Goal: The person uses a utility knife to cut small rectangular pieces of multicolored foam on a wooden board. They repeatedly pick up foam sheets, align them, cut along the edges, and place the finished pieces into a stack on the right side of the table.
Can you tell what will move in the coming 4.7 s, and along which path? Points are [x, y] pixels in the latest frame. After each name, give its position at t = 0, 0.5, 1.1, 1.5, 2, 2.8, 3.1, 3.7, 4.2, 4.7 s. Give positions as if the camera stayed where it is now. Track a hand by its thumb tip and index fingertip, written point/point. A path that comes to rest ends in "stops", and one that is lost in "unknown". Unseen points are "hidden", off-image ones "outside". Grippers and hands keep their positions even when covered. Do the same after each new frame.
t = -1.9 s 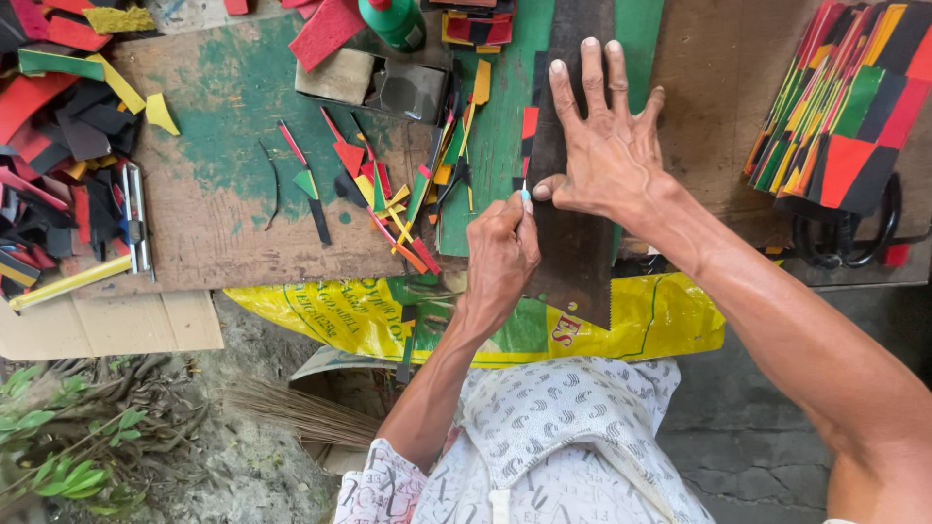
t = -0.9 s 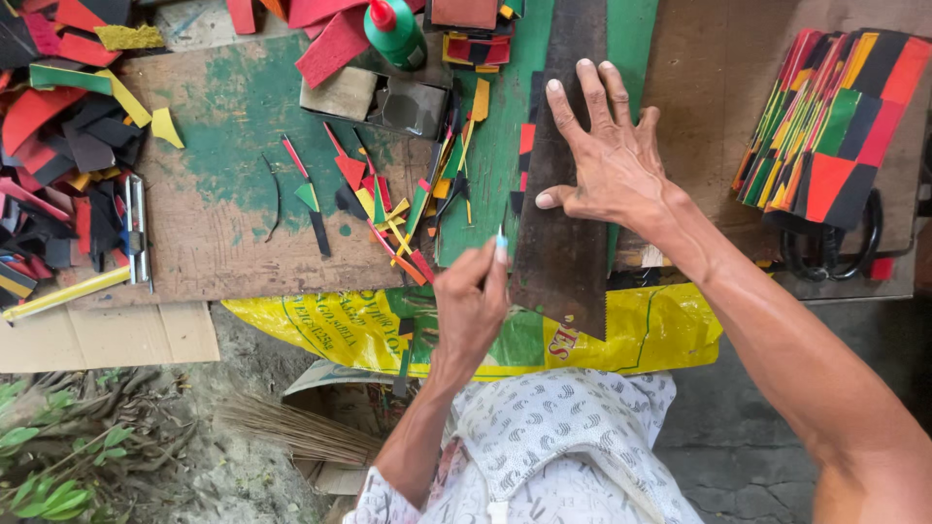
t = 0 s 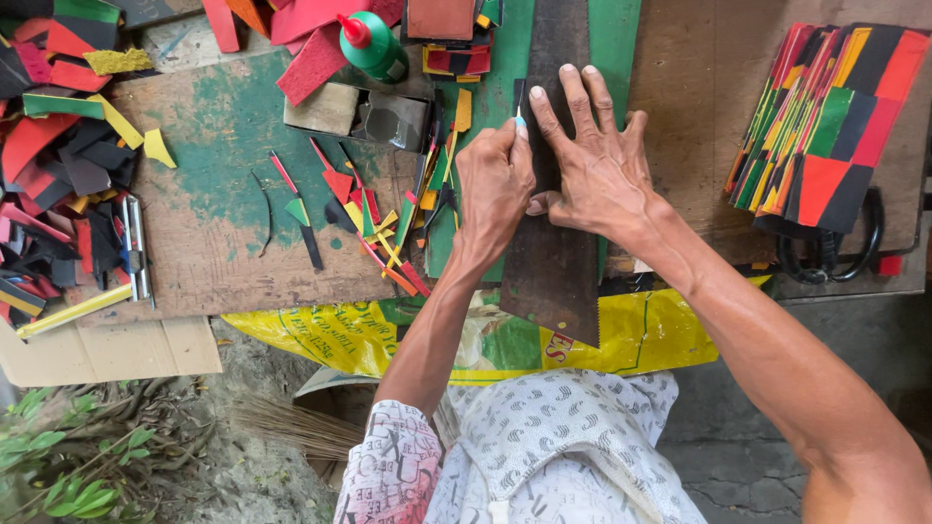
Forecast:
light blue utility knife: [520, 128] [522, 119] [516, 183] [517, 187] [513, 224] [493, 264] [511, 174] [514, 171] [520, 177] [517, 218]
left hand: [524, 124]/[522, 131] [524, 121]/[523, 136] [518, 187]/[515, 193] [519, 193]/[519, 194] [515, 238]/[515, 234] [498, 267]/[500, 250] [517, 175]/[524, 166] [519, 172]/[522, 188] [522, 182]/[522, 192] [519, 228]/[519, 229]
right hand: [540, 210]/[536, 92] [541, 207]/[535, 95] [540, 204]/[538, 93] [537, 209]/[524, 104] [537, 205]/[524, 98] [537, 210]/[534, 94] [538, 209]/[540, 92] [537, 207]/[536, 92] [535, 205]/[523, 105] [536, 207]/[524, 104]

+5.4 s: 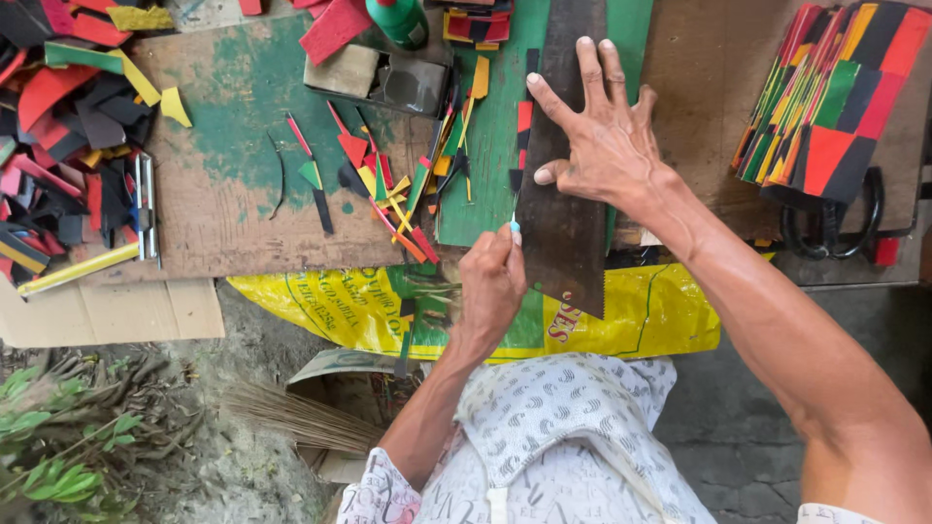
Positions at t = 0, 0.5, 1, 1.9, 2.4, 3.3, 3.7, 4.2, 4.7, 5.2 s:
light blue utility knife: [514, 230] [501, 155] [461, 182] [411, 278] [415, 273] [419, 254] [410, 233] stops
rusty saw blade: [568, 163] [568, 163] [568, 163] [477, 133] [473, 128] [503, 139] [499, 123] stops
black, red and green patchwork foam sheet: hidden hidden hidden [557, 125] [553, 131] [700, 157] [597, 218] [528, 212] [491, 201] [495, 215]
thin black and red foam strip: [524, 121] [524, 121] [478, 139] [308, 190] stops
black-handled scissors: [832, 221] [832, 221] [832, 221] [832, 221] [832, 221] [832, 221] [832, 221] [812, 216] [918, 306] [623, 309]
left hand: [514, 244]/[514, 234] [519, 148]/[510, 154] [478, 183]/[468, 183] [428, 256]/[440, 253] [425, 250]/[441, 246] [446, 249]/[415, 223] [561, 263]/[536, 212] [536, 233]/[529, 202] [520, 210]/[511, 196] [548, 219]/[534, 203]
right hand: [538, 188]/[532, 86] [537, 192]/[545, 77] [538, 189]/[549, 73] [571, 122]/[601, 23] [565, 132]/[573, 34] [708, 105]/[759, 42] [597, 185]/[616, 129] [797, 229]/[840, 204] [895, 367]/[891, 324] [580, 340]/[591, 337]

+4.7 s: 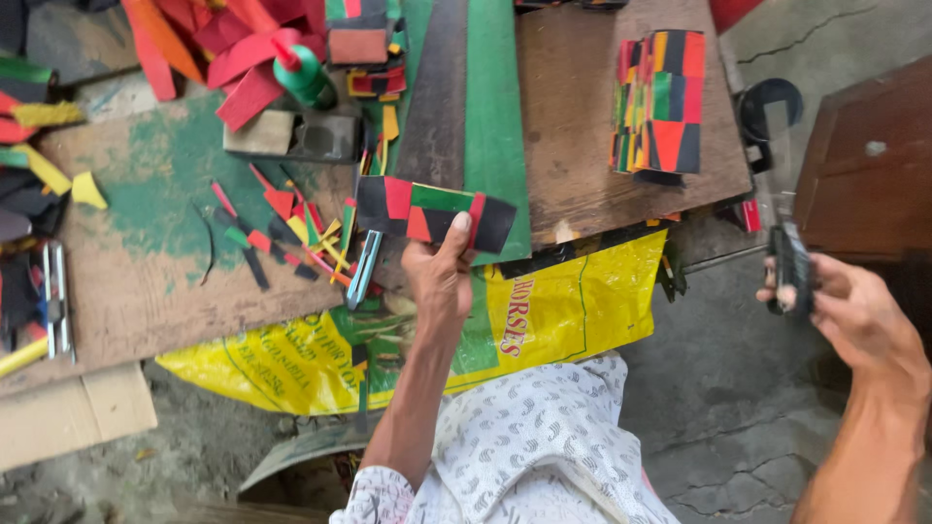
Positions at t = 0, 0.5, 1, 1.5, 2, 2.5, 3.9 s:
light blue utility knife: [366, 268] [366, 268] [366, 268] [366, 268] [366, 268] [366, 268] [295, 190]
black, red and green patchwork foam sheet: [435, 213] [440, 216] [445, 220] [455, 225] [452, 210] [688, 94] [658, 45]
black-handled scissors: [786, 240] [568, 288] [530, 278] [532, 281] [632, 255] [717, 190] [660, 121]
patchwork foam sheet with brown end and yellow wedge: [357, 20] [357, 20] [357, 20] [357, 20] [357, 20] [357, 20] outside
left hand: [463, 219]/[452, 211] [487, 215]/[473, 207] [494, 215]/[477, 210] [500, 224]/[485, 221] [494, 220]/[480, 210] [667, 140]/[661, 95] [305, 202]/[294, 182]
right hand: [791, 294]/[777, 264] [540, 327]/[549, 325] [504, 304]/[514, 297] [513, 306]/[518, 313] [590, 284]/[603, 289] [684, 192]/[754, 179] [373, 57]/outside

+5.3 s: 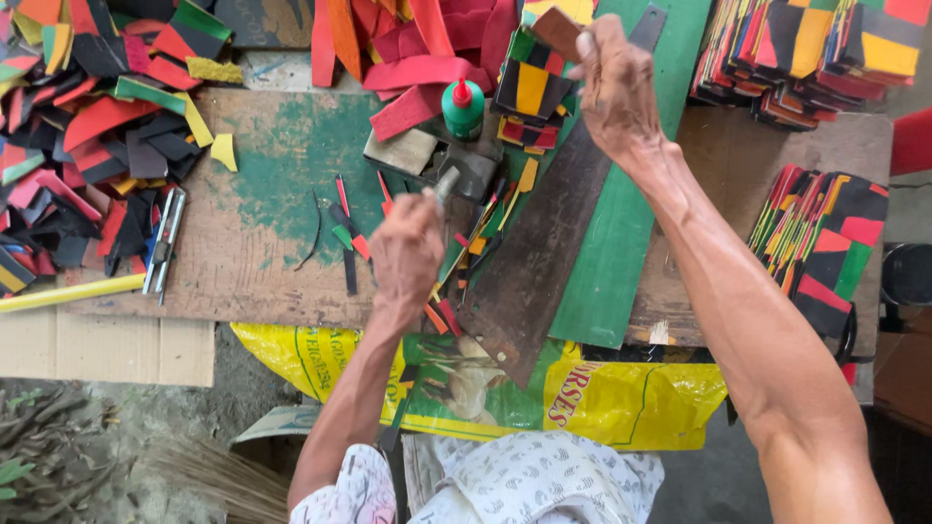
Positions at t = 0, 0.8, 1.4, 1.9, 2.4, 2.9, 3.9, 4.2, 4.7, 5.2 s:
light blue utility knife: [438, 201] [455, 212] [455, 209] [457, 213] [459, 218] [444, 206] [453, 238] [459, 242] [462, 253] [413, 389]
patchwork foam sheet with brown end and yellow wedge: [561, 22] [548, 35] [539, 53] [552, 45] [557, 56] [631, 107] [661, 315] [630, 326] [625, 322] [617, 324]
left hand: [442, 212]/[444, 205] [444, 217]/[446, 207] [447, 216]/[448, 208] [446, 222]/[446, 209] [444, 220]/[445, 212] [449, 221]/[452, 211] [455, 228]/[464, 250] [455, 218]/[463, 245] [455, 217]/[462, 243] [409, 366]/[423, 386]
right hand: [584, 33]/[585, 45] [580, 59]/[580, 20] [554, 57]/[569, 31] [578, 62]/outside [578, 55]/outside [658, 79]/[645, 51] [670, 350]/[698, 320] [637, 354]/[653, 321] [627, 350]/[645, 318] [627, 352]/[646, 321]

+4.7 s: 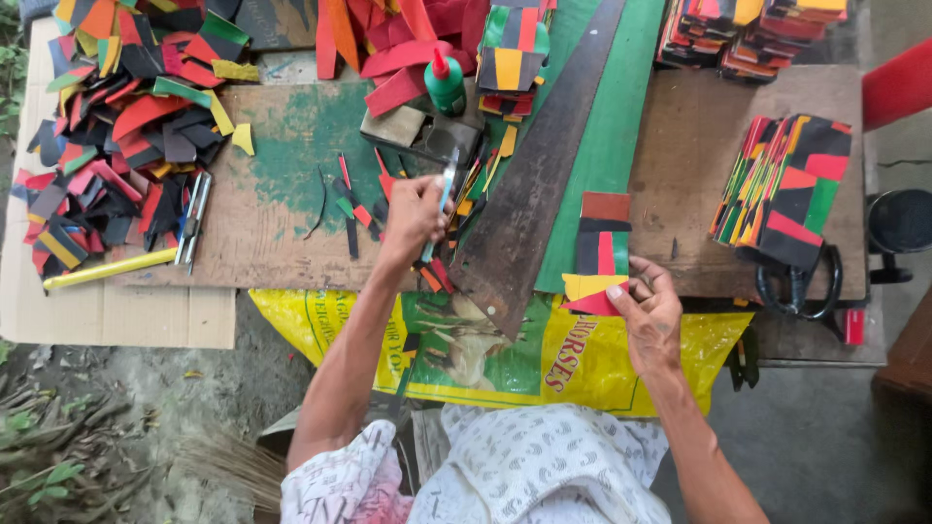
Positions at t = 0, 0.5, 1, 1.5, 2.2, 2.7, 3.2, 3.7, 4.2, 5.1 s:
light blue utility knife: [443, 198] [403, 331] [419, 308] [436, 311] [410, 290] [401, 268] [406, 258] [415, 262] [494, 340] [497, 323]
rusty saw blade: [533, 189] [533, 189] [533, 189] [525, 200] [496, 192] [481, 189] [496, 192] [506, 194] [571, 244] [564, 229]
patchwork foam sheet with brown end and yellow wedge: [601, 253] [585, 263] [592, 249] [586, 228] [586, 212] [567, 202] [551, 174] [555, 169] [517, 170] [517, 170]
left hand: [435, 165]/[444, 191] [398, 308]/[413, 330] [419, 316]/[418, 304] [465, 294]/[443, 290] [416, 276]/[425, 247] [406, 257]/[425, 233] [414, 236]/[432, 227] [424, 235]/[441, 230] [516, 326]/[519, 319] [518, 305]/[521, 313]
right hand: [612, 288]/[630, 258] [612, 292]/[631, 262] [615, 284]/[624, 250] [590, 294]/[613, 248] [585, 277]/[607, 232] [565, 277]/[577, 239] [548, 254]/[563, 217] [553, 249]/[568, 213] [572, 193]/[594, 154] [546, 182]/[561, 149]

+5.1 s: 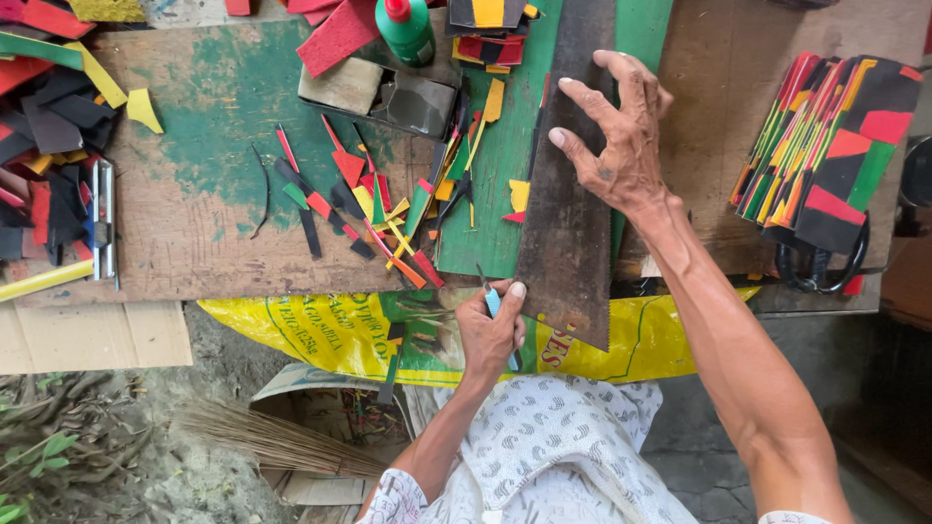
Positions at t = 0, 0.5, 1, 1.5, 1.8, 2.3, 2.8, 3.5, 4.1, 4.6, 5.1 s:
light blue utility knife: [495, 307] [492, 307] [495, 307] [495, 307] [494, 309] [491, 308] [489, 304] [464, 305] [486, 292] [489, 227] [531, 125]
left hand: [518, 288]/[521, 290] [515, 287]/[520, 294] [518, 287]/[522, 294] [522, 289]/[522, 296] [522, 288]/[521, 295] [519, 286]/[520, 298] [517, 285]/[518, 296] [492, 293]/[489, 292] [514, 278]/[511, 283] [494, 200]/[505, 196] [533, 130]/[535, 117]
right hand: [549, 139]/[566, 89] [550, 134]/[563, 88] [552, 133]/[562, 88] [555, 133]/[564, 87] [554, 134]/[563, 89] [554, 134]/[563, 89] [539, 199]/[562, 89] [538, 200]/[560, 87] [534, 207]/[558, 86] [539, 202]/[559, 87] [555, 195]/[556, 86]

